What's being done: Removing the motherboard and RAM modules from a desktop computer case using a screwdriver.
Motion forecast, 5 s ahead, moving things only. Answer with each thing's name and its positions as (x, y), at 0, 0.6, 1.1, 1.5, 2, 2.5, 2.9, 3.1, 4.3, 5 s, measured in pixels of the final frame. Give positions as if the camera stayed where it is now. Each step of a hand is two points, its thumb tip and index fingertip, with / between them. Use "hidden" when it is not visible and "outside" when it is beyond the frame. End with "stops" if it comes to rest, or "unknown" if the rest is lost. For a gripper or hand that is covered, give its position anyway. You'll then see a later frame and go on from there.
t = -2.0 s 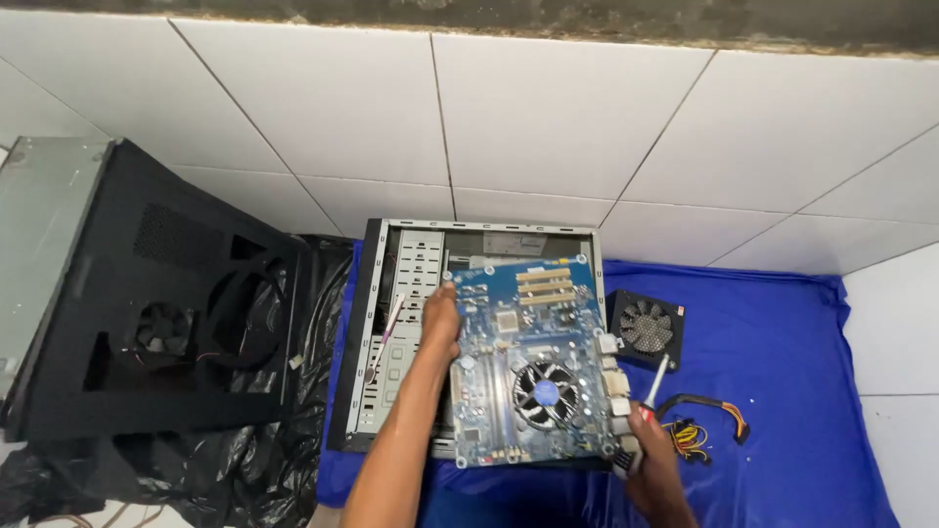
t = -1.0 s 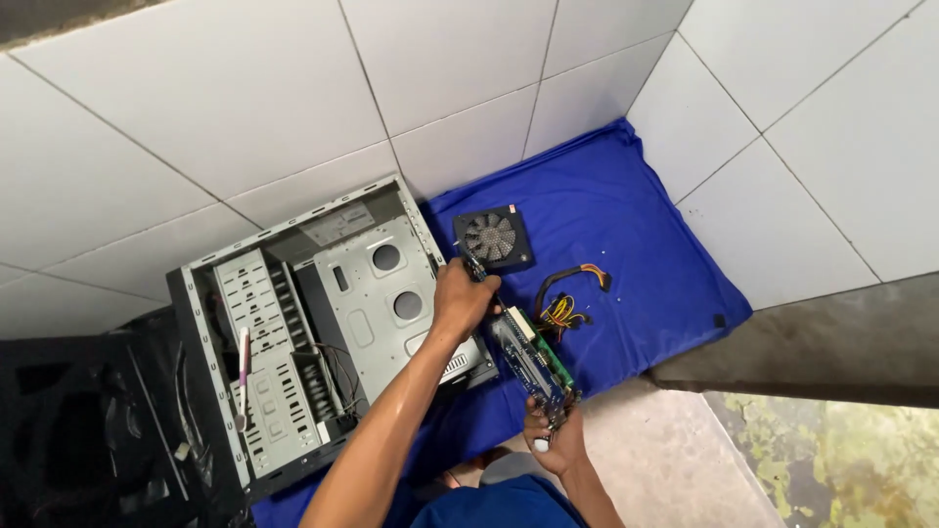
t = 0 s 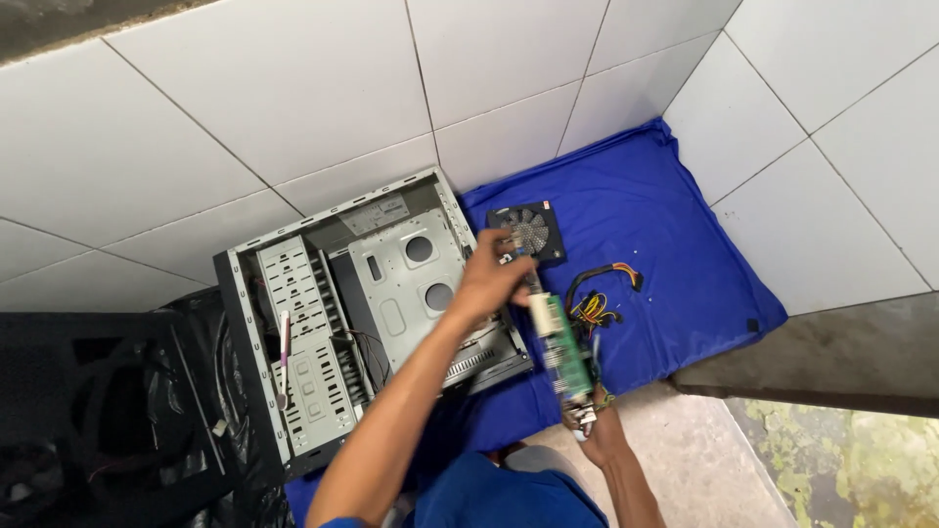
blue motherboard: (552, 337) (403, 386) (349, 404) (322, 408) stops
red-handled screwdriver: (597, 384) (513, 402) (455, 401) (418, 392) (422, 394) (563, 326) (583, 291) (536, 333) (515, 342) (519, 343)
round CPU cooler fan with blue centre: hidden (423, 428) (375, 440) (343, 438) (338, 435) (327, 445) stops
yellow and black power supply cable bundle: (591, 309) (591, 309) (591, 309) (591, 309) (591, 309) (589, 308) (573, 319) (589, 324) stops
left hand: (533, 260)/(513, 235) (327, 366)/(303, 344) (271, 404)/(250, 379) (250, 410)/(229, 394) (252, 405)/(236, 397) stops
right hand: (598, 378)/(567, 386) (483, 416)/(506, 421) (436, 408)/(452, 378) (407, 403)/(422, 390) (418, 408)/(428, 395) (553, 344)/(558, 314) (571, 312)/(570, 302) (532, 343)/(528, 340) (530, 357)/(527, 360) (524, 352)/(531, 357)

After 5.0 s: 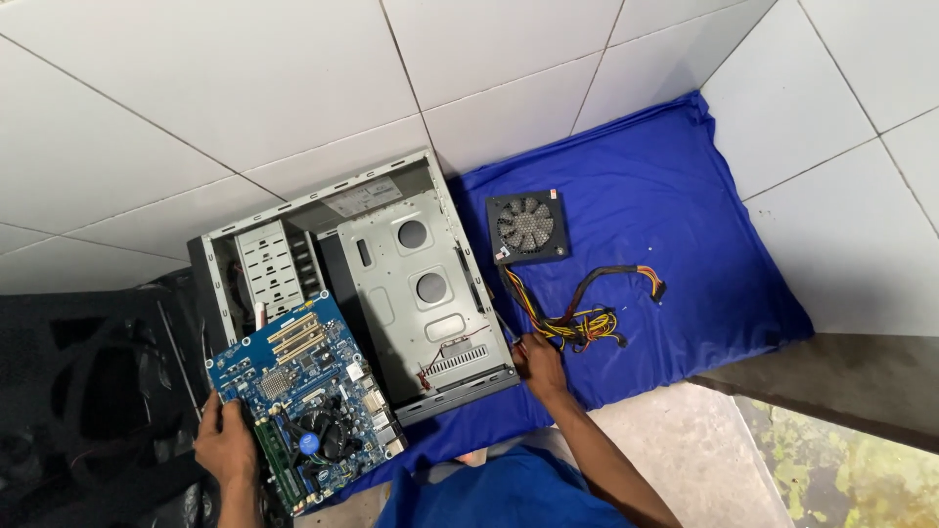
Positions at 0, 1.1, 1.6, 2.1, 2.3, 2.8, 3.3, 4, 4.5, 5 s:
blue motherboard: (307, 403) (312, 401) (330, 393) (300, 413) (300, 413) (262, 417) (251, 425) (254, 419) (257, 418) (251, 424)
red-handled screwdriver: (515, 340) (679, 329) (488, 390) (413, 436) (412, 440) (379, 444) (397, 450) (359, 428) stops
round CPU cooler fan with blue centre: (311, 441) (321, 438) (347, 420) (325, 429) (325, 433) (283, 438) (269, 447) (276, 440) (278, 439) (271, 444)
left hand: (231, 404)/(213, 395) (233, 400)/(218, 389) (250, 394)/(232, 381) (241, 397)/(221, 385) (244, 396)/(221, 385) (237, 394)/(239, 382) (236, 462)/(236, 441) (286, 487)/(279, 483) (309, 486)/(303, 480) (293, 495)/(294, 490)
right hand: (520, 350)/(527, 356) (655, 334)/(659, 329) (467, 396)/(469, 386) (390, 446)/(412, 429) (391, 448)/(403, 441) (357, 460)/(376, 440) (381, 459)/(387, 442) (347, 437)/(352, 421) stops

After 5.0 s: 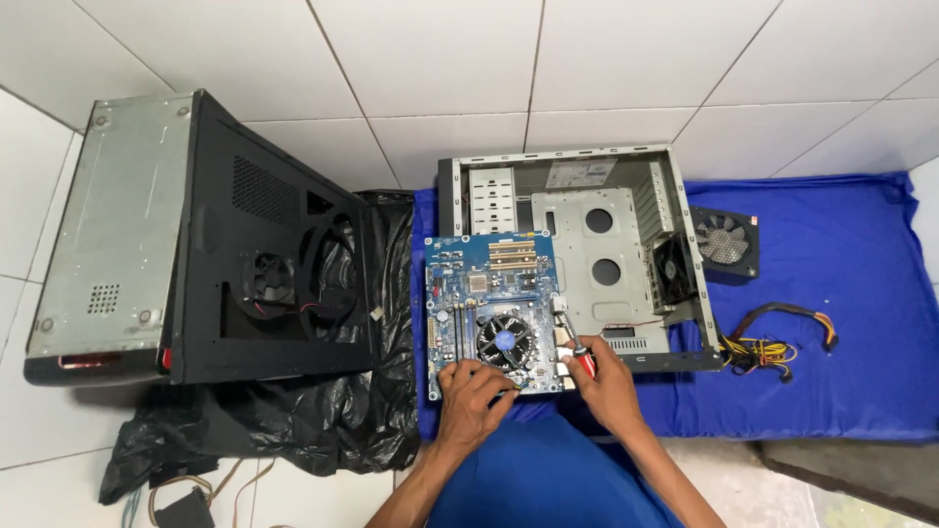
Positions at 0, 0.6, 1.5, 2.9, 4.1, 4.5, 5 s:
red-handled screwdriver: (581, 355) (580, 349) (584, 349) (535, 366) (537, 361) (559, 335) (535, 310)
left hand: (516, 390)/(514, 388) (513, 389)/(515, 393) (480, 376)/(475, 370) (494, 373)/(480, 366) (493, 373)/(479, 367) (462, 345)/(465, 338) (478, 325)/(487, 318)
right hand: (566, 359)/(571, 349) (554, 360)/(575, 349) (557, 365)/(575, 346) (528, 373)/(544, 364) (529, 371)/(549, 366) (549, 353)/(551, 342) (533, 324)/(533, 314)

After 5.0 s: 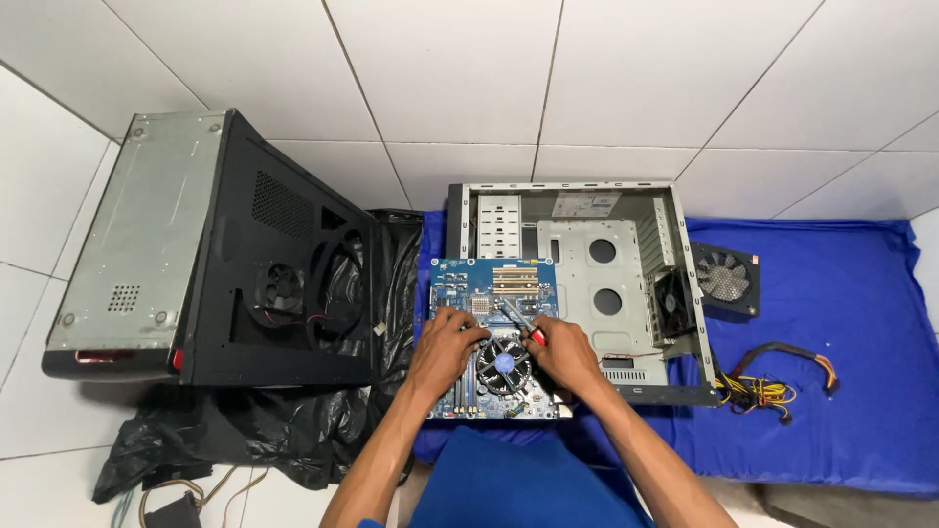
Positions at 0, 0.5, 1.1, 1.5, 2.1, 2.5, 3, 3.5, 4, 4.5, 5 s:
red-handled screwdriver: (533, 333) (534, 330) (531, 336) (530, 338) (532, 337) (530, 339) (528, 337) (527, 331) (529, 333) (576, 333) (585, 353)
left hand: (476, 345)/(486, 338) (480, 346)/(484, 342) (479, 346)/(485, 340) (481, 348)/(482, 343) (481, 348)/(476, 342) (477, 346)/(483, 344) (478, 345)/(481, 344) (478, 345)/(482, 345) (479, 345)/(486, 341) (517, 386)/(499, 331) (526, 420)/(526, 338)
right hand: (530, 347)/(530, 337) (534, 345)/(528, 335) (529, 350)/(524, 335) (535, 354)/(530, 342) (535, 351)/(535, 338) (532, 352)/(532, 346) (535, 351)/(532, 343) (529, 347)/(525, 334) (531, 350)/(523, 334) (565, 342)/(566, 321) (568, 357)/(569, 348)

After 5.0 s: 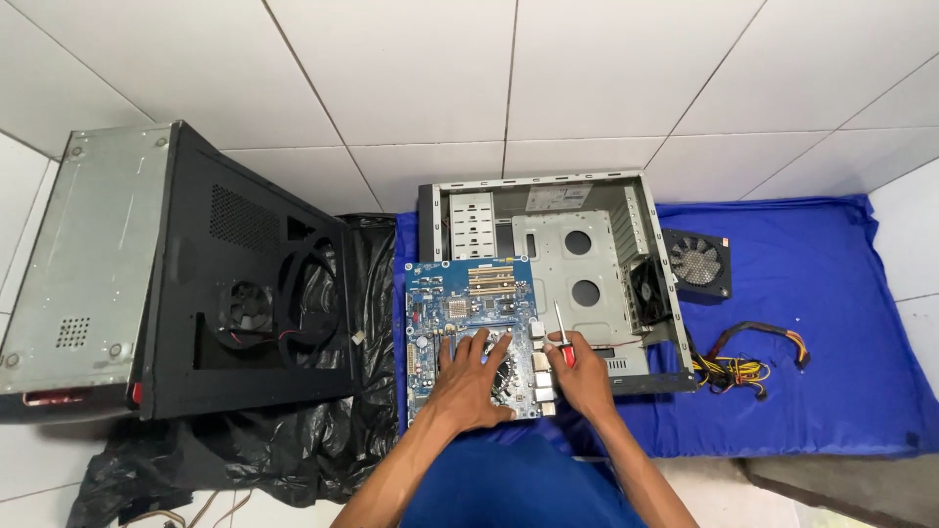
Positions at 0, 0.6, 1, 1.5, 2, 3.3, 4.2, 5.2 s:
blue motherboard: (474, 340) (473, 340) (473, 341) (475, 344) (476, 341) (522, 301) (565, 305) (578, 302)
red-handled screwdriver: (566, 348) (563, 346) (557, 340) (560, 341) (562, 345) (607, 301) (649, 297) (665, 301)
round CPU cooler fan with blue centre: (486, 373) (471, 348) (384, 340) (394, 353) (403, 370) (445, 344) (469, 373) (473, 377)
left hand: (512, 420)/(506, 338) (482, 378)/(473, 308) (401, 342)/(369, 309) (401, 349)/(384, 321) (407, 366)/(384, 340) (444, 346)/(426, 306) (496, 385)/(457, 345) (513, 369)/(456, 338)
right hand: (550, 353)/(550, 343) (534, 360)/(544, 346) (532, 357)/(544, 345) (532, 351)/(543, 344) (538, 357)/(546, 349) (593, 312)/(588, 296) (640, 315)/(628, 304) (657, 319)/(647, 313)

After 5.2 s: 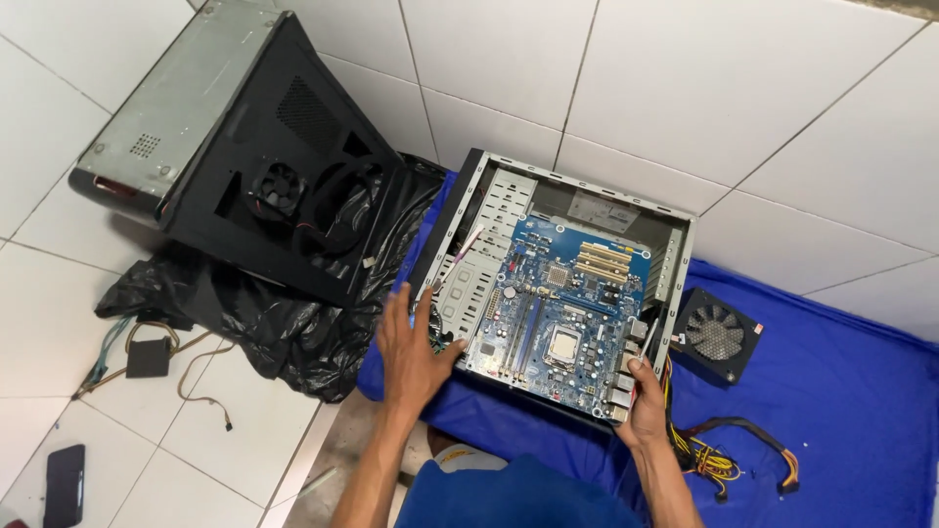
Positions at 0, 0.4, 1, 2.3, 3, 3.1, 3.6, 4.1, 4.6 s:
blue motherboard: (565, 315) (571, 310) (567, 312) (556, 326) stops
left hand: (466, 340)/(426, 288) (507, 347)/(472, 338) (512, 352)/(479, 334) (516, 308)/(488, 274) (519, 314)/(491, 280) (517, 315)/(492, 281) (522, 303)/(489, 266) (541, 338)/(512, 332) (534, 347)/(523, 338)

